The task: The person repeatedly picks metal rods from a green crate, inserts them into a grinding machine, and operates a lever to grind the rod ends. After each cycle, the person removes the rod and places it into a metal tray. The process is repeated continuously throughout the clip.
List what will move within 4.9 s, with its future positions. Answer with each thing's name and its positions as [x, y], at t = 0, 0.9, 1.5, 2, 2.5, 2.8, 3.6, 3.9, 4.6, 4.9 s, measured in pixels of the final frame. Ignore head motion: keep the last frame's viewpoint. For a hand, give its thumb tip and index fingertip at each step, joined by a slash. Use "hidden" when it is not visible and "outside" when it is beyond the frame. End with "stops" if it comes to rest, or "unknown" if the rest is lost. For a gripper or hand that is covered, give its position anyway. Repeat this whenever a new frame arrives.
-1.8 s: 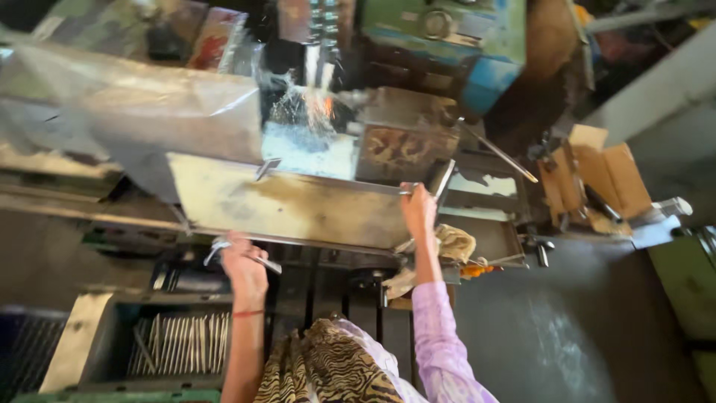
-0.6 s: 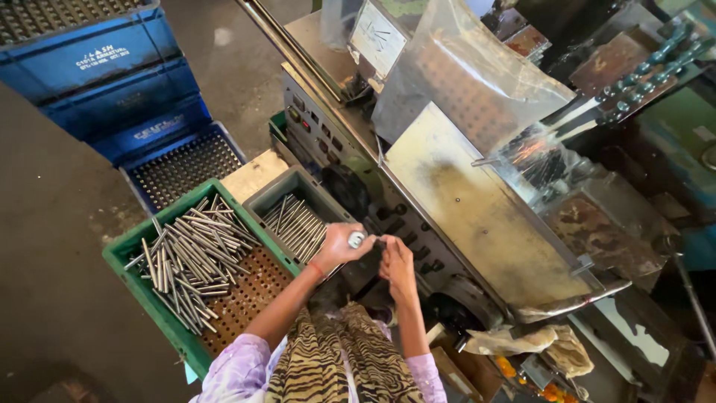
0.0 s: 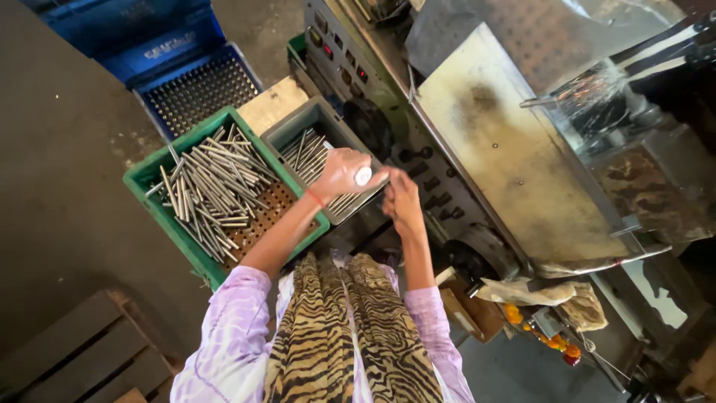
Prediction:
ring clamp with T-screw: [365, 176] [442, 165] [432, 211] [429, 228] [418, 210] [412, 194] [434, 213] [459, 209] [521, 198] [595, 195]
steel rod: [345, 160] [334, 188] hidden hidden hidden hidden hidden hidden hidden hidden
steel rod: hidden hidden hidden [228, 239] [264, 179] [361, 193] [433, 213] [421, 224] [509, 199] [584, 195]
left hand: [385, 169]/[360, 170] [337, 195]/[343, 181] [237, 264]/[236, 263] [236, 254]/[239, 246] [242, 177]/[239, 174] [368, 198]/[370, 198] [438, 225]/[443, 205] [465, 209]/[461, 213] [529, 214]/[529, 203] [604, 211]/[608, 198]
right hand: [395, 171]/[382, 173] [462, 187]/[462, 186] [447, 228]/[447, 226] [442, 243]/[444, 240] [431, 227]/[433, 223] [427, 212]/[429, 208] [464, 227]/[439, 231] [476, 228]/[474, 228] [531, 228]/[528, 227] [600, 228]/[588, 223]

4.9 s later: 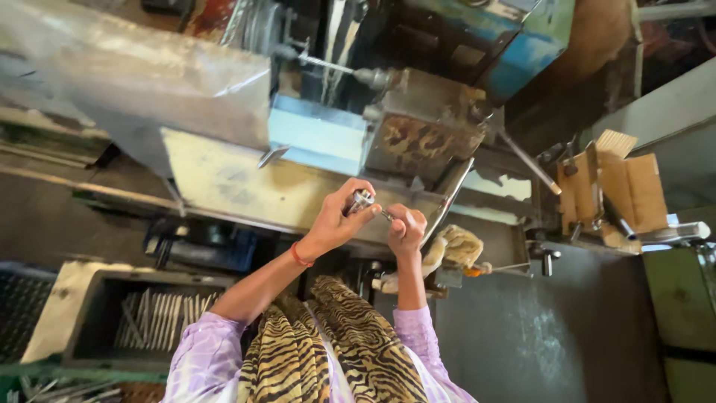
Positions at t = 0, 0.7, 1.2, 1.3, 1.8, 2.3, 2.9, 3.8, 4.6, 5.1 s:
long steel tailstock lever: [528, 160] [517, 154] [515, 148] [515, 149] [517, 155] [523, 157] stops
small metal snap gauge: [415, 188] [415, 188] [415, 188] [415, 188] [415, 188] [415, 188] [415, 188] [257, 287] [269, 316] [262, 315]
ring clamp with T-screw: [362, 199] [322, 71] [300, 67] [300, 65] [307, 58] [300, 55] [288, 50] hidden hidden hidden
ring clamp with T-screw: [303, 53] [303, 53] [309, 60] [308, 60] [294, 63] [293, 31] [269, 187] [212, 291] [200, 314] [217, 309]
steel rod: [328, 64] [328, 64] [327, 72] [327, 70] [318, 67] [320, 48] [277, 202] [227, 296] [236, 307] [240, 309]
steel rod: [356, 205] [332, 93] [317, 75] [317, 73] [330, 66] [331, 65] [331, 65] hidden hidden hidden
left hand: [377, 210]/[371, 196] [331, 55]/[318, 52] [320, 58]/[305, 56] [320, 55]/[304, 53] [320, 50]/[303, 50] [311, 24]/[308, 35] [262, 173]/[270, 186] [226, 289]/[224, 284] [191, 281]/[192, 294] [236, 300]/[229, 297]
right hand: [391, 216]/[388, 210] [543, 166]/[540, 185] [553, 160]/[549, 177] [552, 162]/[548, 178] [547, 174]/[543, 190] [489, 260]/[483, 264] [445, 202]/[448, 196] [250, 280]/[260, 291] [264, 307]/[269, 306] [250, 306]/[256, 308]

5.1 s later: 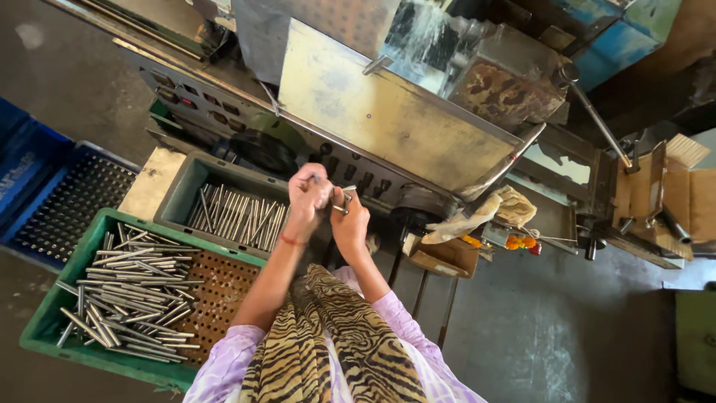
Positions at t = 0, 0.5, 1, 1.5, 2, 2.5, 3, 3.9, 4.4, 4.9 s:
small metal snap gauge: [345, 201] [369, 199] [485, 118] stops
ring clamp with T-screw: [313, 181] [286, 171] [348, 163] [351, 160] [308, 176] [262, 163] [356, 188] [351, 202] stops
steel rod: [332, 186] [315, 173] [324, 176] [351, 162] [286, 176] [263, 176] [207, 207] [218, 200] hidden hidden
left hand: [326, 182]/[321, 177] [283, 146]/[283, 147] [358, 170]/[343, 162] [368, 151]/[362, 169] [320, 160]/[301, 176] [276, 166]/[274, 173] [211, 191]/[209, 189] [210, 182]/[211, 187] [233, 199]/[231, 202] [216, 216]/[223, 217]
right hand: [336, 191]/[338, 197] [378, 186]/[374, 194] [483, 114]/[494, 109] [392, 158]/[383, 169] [333, 160]/[327, 170] [281, 159]/[281, 156] [371, 195]/[373, 194] [362, 210]/[365, 206] stops

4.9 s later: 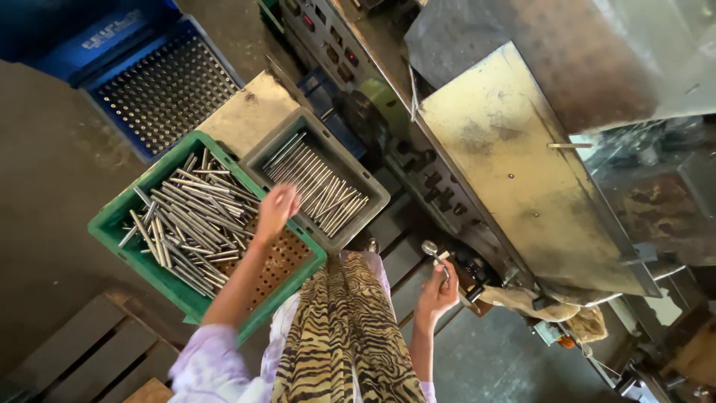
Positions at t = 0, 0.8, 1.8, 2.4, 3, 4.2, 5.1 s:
ring clamp with T-screw: hidden hidden hidden hidden hidden [648, 46] [618, 55]
ring clamp with T-screw: [430, 249] [452, 274] [485, 363] [508, 329] [531, 328] [643, 82] [640, 56]
steel rod: hidden hidden hidden hidden [657, 78] [657, 78] [639, 76]
steel rod: hidden hidden [474, 347] [490, 318] [470, 319] [619, 113] [648, 81]
left hand: [294, 188]/[300, 188] [236, 278]/[239, 256] [478, 367]/[493, 357] [519, 341]/[514, 327] [531, 328]/[526, 319] [667, 77]/[657, 57] [665, 64]/[641, 44]
right hand: [439, 265]/[442, 260] [457, 284]/[459, 278] [499, 337]/[485, 344] [511, 337]/[509, 328] [515, 365]/[505, 358] outside outside

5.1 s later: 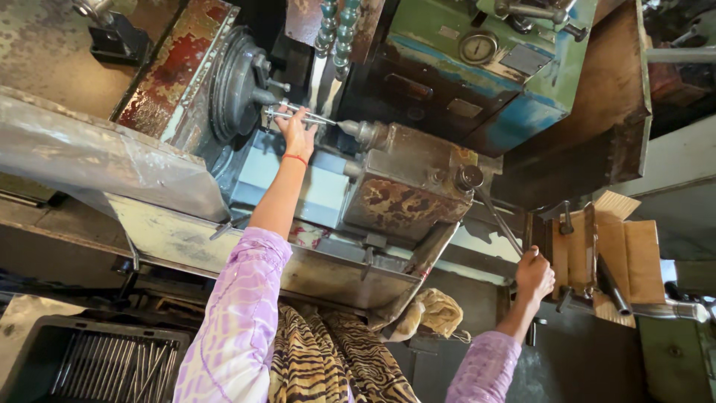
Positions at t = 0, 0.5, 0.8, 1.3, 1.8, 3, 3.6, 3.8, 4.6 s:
ring clamp with T-screw: [271, 113] [271, 82] [282, 194] [165, 303] [99, 375] [143, 345] [263, 366] [253, 368] [238, 371]
ring clamp with T-screw: [284, 106] [273, 107] [264, 108] hidden hidden hidden hidden hidden hidden
steel rod: [296, 118] [300, 107] [280, 202] [162, 309] [91, 385] [75, 374] hidden hidden hidden
left hand: [305, 101]/[284, 96] [304, 83]/[295, 90] [301, 200]/[294, 213] [185, 296]/[175, 307] [116, 356]/[114, 379] [82, 353]/[71, 354] [81, 350]/[84, 346] [81, 351]/[85, 346] [148, 362]/[142, 347]
right hand: [535, 243]/[532, 253] [511, 317]/[504, 323] [419, 347]/[415, 350] [292, 313]/[288, 310] [155, 345]/[158, 356] [177, 352]/[183, 340] [284, 378]/[288, 371] [274, 379]/[278, 372] [260, 382]/[265, 373]

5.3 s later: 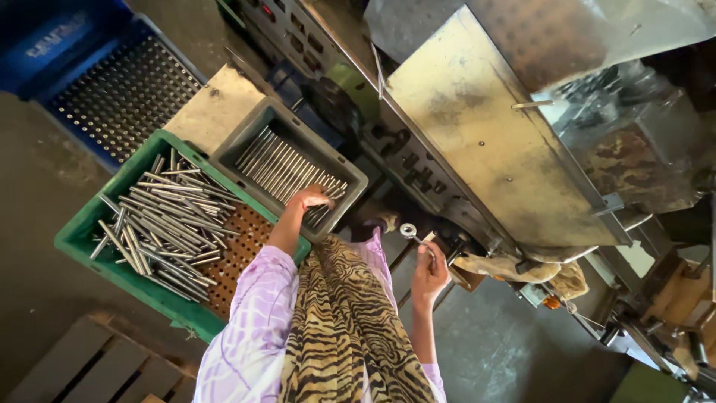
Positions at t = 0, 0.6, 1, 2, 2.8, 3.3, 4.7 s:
ring clamp with T-screw: [408, 231] [404, 223] [410, 227] [399, 220] [382, 205] [434, 217] [473, 221]
steel rod: hidden hidden hidden hidden [332, 225] [419, 222] [473, 225]
bunch of steel rods: [324, 199] [314, 184] [304, 176] [307, 190] hidden hidden hidden
left hand: [340, 210]/[338, 200] [326, 174]/[325, 168] [292, 151]/[290, 152] [228, 259]/[219, 238] [335, 210]/[339, 189] [429, 229]/[439, 206] [498, 243]/[477, 231]
right hand: [423, 248]/[426, 244] [419, 240]/[423, 235] [425, 245]/[429, 239] [414, 233]/[417, 228] [405, 224]/[404, 214] [453, 235]/[452, 226] [519, 238]/[493, 243]

